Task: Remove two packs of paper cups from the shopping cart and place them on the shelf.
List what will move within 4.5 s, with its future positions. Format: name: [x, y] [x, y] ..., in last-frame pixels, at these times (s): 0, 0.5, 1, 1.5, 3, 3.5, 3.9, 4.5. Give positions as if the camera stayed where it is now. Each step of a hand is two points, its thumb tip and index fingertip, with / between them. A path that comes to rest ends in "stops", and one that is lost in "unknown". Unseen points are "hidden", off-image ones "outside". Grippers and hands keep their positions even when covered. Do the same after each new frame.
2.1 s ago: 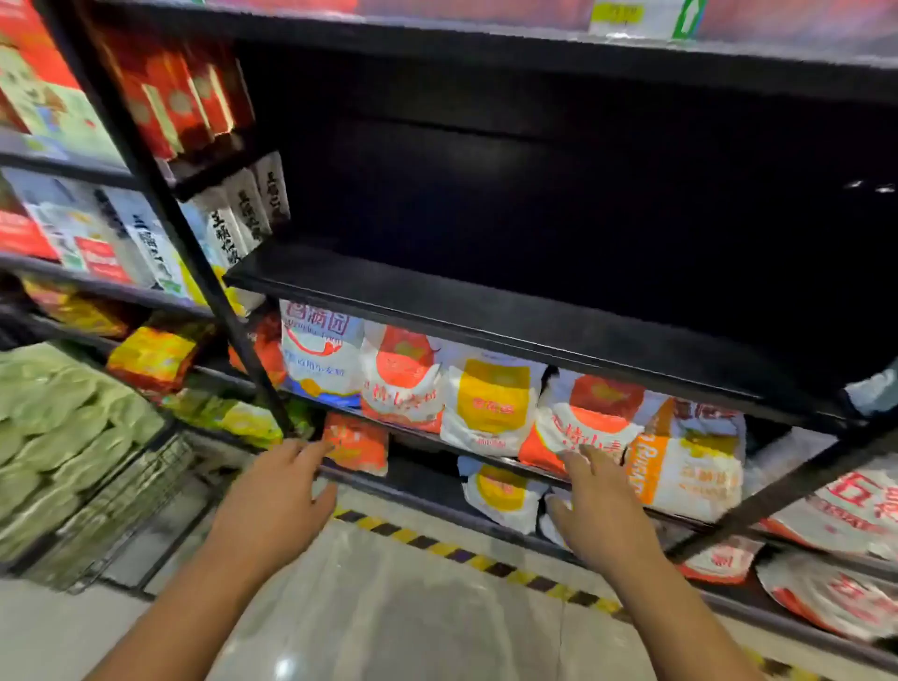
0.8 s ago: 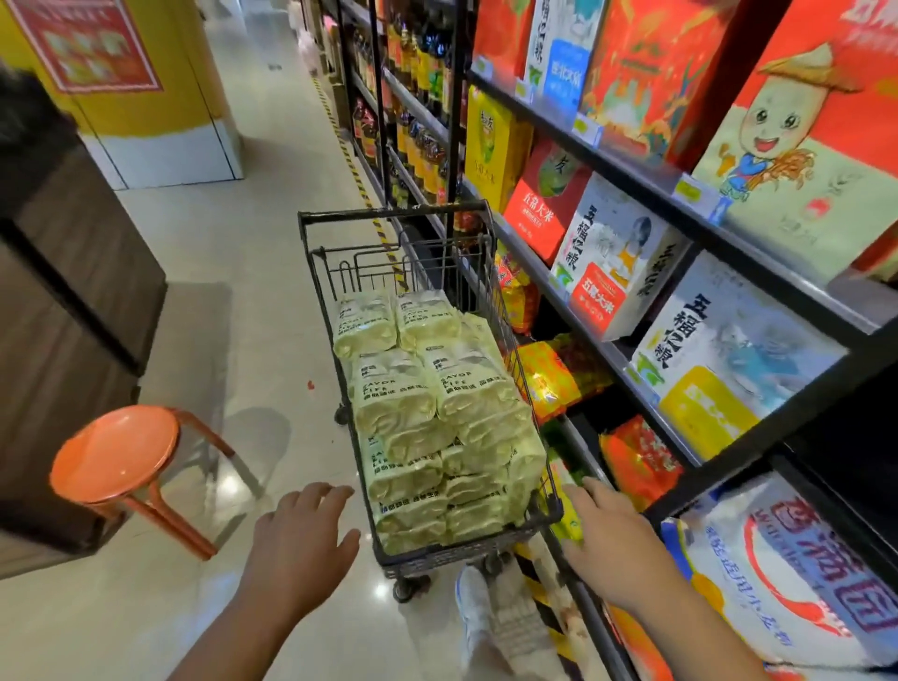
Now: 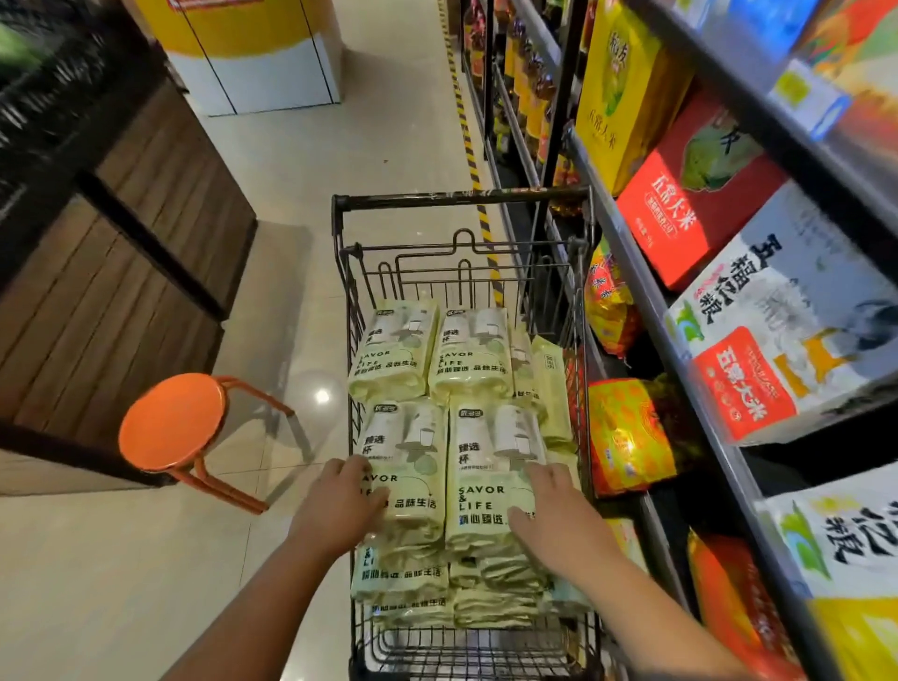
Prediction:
green pack of paper cups: [403, 461] [396, 472] [371, 512] outside hidden hidden outside outside
green pack of paper cups: [494, 469] [495, 473] [500, 578] outside hidden hidden hidden hidden
left hand: [386, 488]/[368, 468] [399, 497]/[381, 493] [337, 574]/[330, 499] outside/[401, 623] outside outside outside outside
right hand: [507, 506]/[524, 459] [491, 510]/[549, 455] [467, 675]/[526, 587] outside unknown

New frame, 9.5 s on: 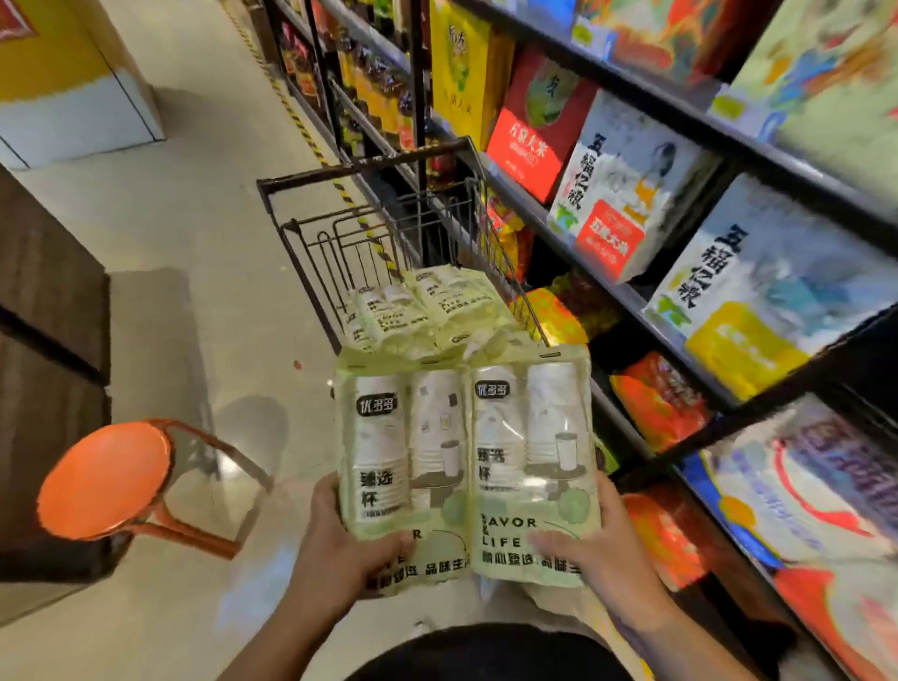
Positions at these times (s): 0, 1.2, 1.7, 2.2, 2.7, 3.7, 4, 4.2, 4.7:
green pack of paper cups: [404, 470] outside outside outside outside outside outside stops
green pack of paper cups: [533, 463] outside outside outside outside outside outside stops
left hand: [418, 550]/[365, 486] outside outside outside outside outside outside outside outside
right hand: [528, 554]/[562, 476] outside outside outside outside outside outside outside outside

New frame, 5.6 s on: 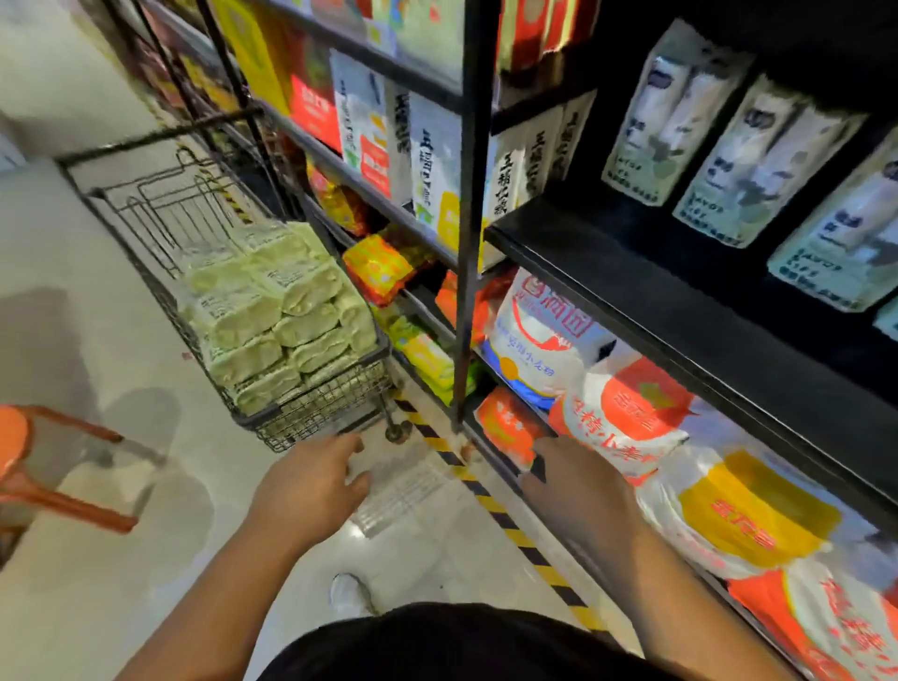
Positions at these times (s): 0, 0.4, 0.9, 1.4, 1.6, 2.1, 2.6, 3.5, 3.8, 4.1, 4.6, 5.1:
green pack of paper cups: [232, 312] [232, 312] [232, 312] [232, 312] [232, 312] [234, 305] [231, 301] [191, 276] [235, 265] [326, 293] [615, 487] outside
green pack of paper cups: [297, 282] [297, 282] [297, 282] [297, 282] [297, 282] [293, 280] [294, 277] [271, 265] [312, 274] [391, 329] [775, 632] outside
left hand: [380, 469]/[367, 444] [195, 406]/[193, 396] [118, 394]/[110, 377] [167, 313]/[156, 311] [200, 294]/[185, 302] [240, 290]/[198, 302] [236, 274]/[210, 316] [183, 288]/[168, 280] [216, 284]/[213, 270] [302, 318]/[313, 294] [586, 529]/[604, 477] outside
right hand: [527, 470]/[539, 463] [333, 371]/[352, 355] [250, 338]/[264, 315] [267, 273]/[275, 262] [291, 265]/[302, 254] [295, 276]/[300, 260] [290, 274]/[296, 274] [251, 288]/[283, 269] [283, 317]/[316, 294] [357, 382]/[397, 354] outside outside

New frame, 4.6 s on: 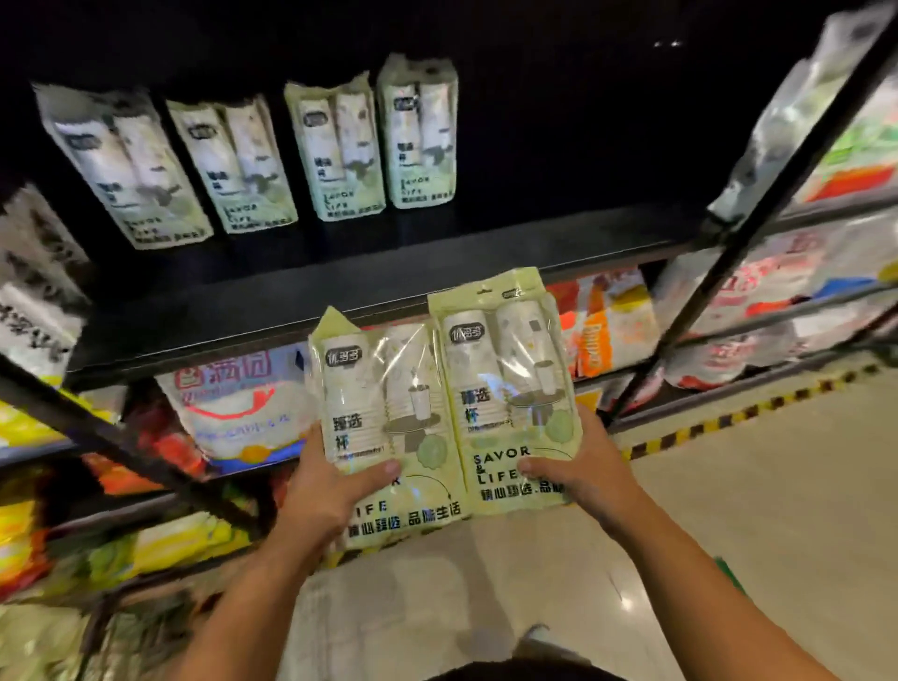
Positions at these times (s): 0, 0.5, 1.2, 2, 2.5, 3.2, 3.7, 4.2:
green pack of paper cups: [386, 428] [560, 296] [552, 177] [565, 159] [543, 150] [503, 130] [506, 124] [508, 121]
green pack of paper cups: [507, 390] [676, 281] [644, 163] [636, 136] [624, 135] [583, 115] [577, 112] [579, 109]
left hand: [403, 471]/[375, 431] [574, 331]/[551, 298] [554, 210]/[548, 190] [572, 202]/[555, 186] [556, 203]/[538, 206] [502, 183]/[476, 167] [497, 180]/[476, 173] [525, 232]/[500, 229]
right hand: [518, 470]/[545, 412] [673, 349]/[690, 305] [633, 225]/[662, 199] [619, 207]/[636, 199] [611, 195]/[614, 203] [569, 173]/[584, 148] [571, 171]/[583, 156] [618, 214]/[613, 208]

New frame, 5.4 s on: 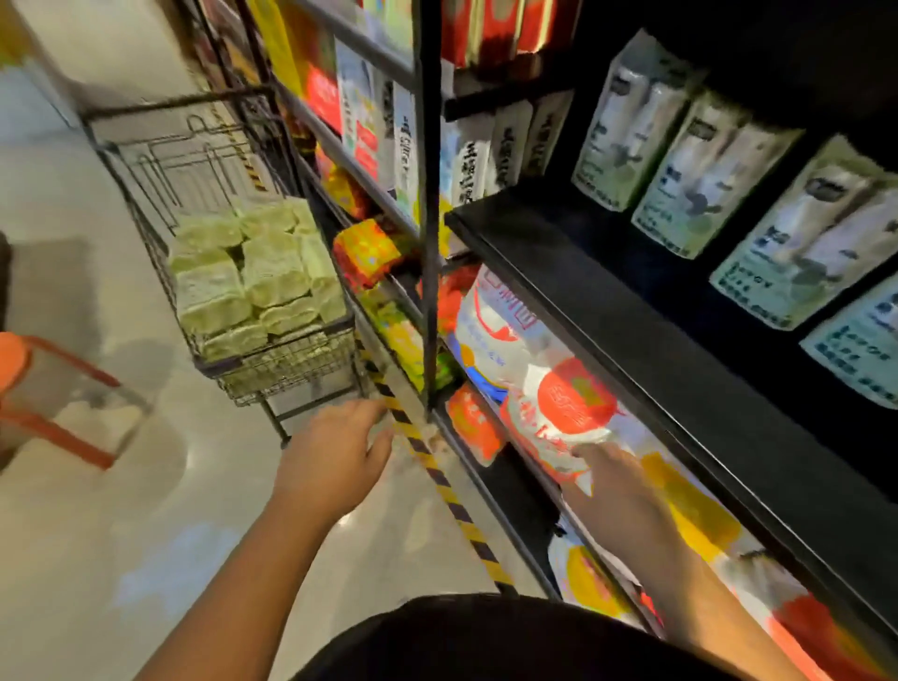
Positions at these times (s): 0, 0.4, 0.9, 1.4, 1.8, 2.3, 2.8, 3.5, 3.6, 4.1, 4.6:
green pack of paper cups: [208, 230] [208, 230] [208, 230] [208, 230] [208, 230] [213, 226] [223, 238] [213, 246] [201, 229] [177, 157] [123, 115]
green pack of paper cups: [267, 216] [267, 216] [267, 216] [267, 216] [267, 216] [266, 213] [275, 222] [279, 223] [273, 211] [278, 143] [250, 112]
left hand: [394, 427]/[391, 404] [222, 405]/[211, 392] [176, 284]/[163, 282] [192, 230]/[180, 228] [179, 218]/[171, 214] [185, 208]/[171, 209] [210, 217]/[179, 223] [197, 215]/[187, 234] [193, 205]/[175, 213] [187, 150]/[150, 144] [100, 125]/[74, 112]
right hand: [573, 489]/[577, 462] [413, 367]/[420, 347] [301, 253]/[308, 245] [285, 207]/[289, 200] [285, 209]/[292, 205] [253, 198]/[269, 191] [248, 210]/[276, 209] [252, 210]/[277, 203] [253, 202]/[263, 182] [255, 124]/[275, 122] [187, 101]/[231, 94]

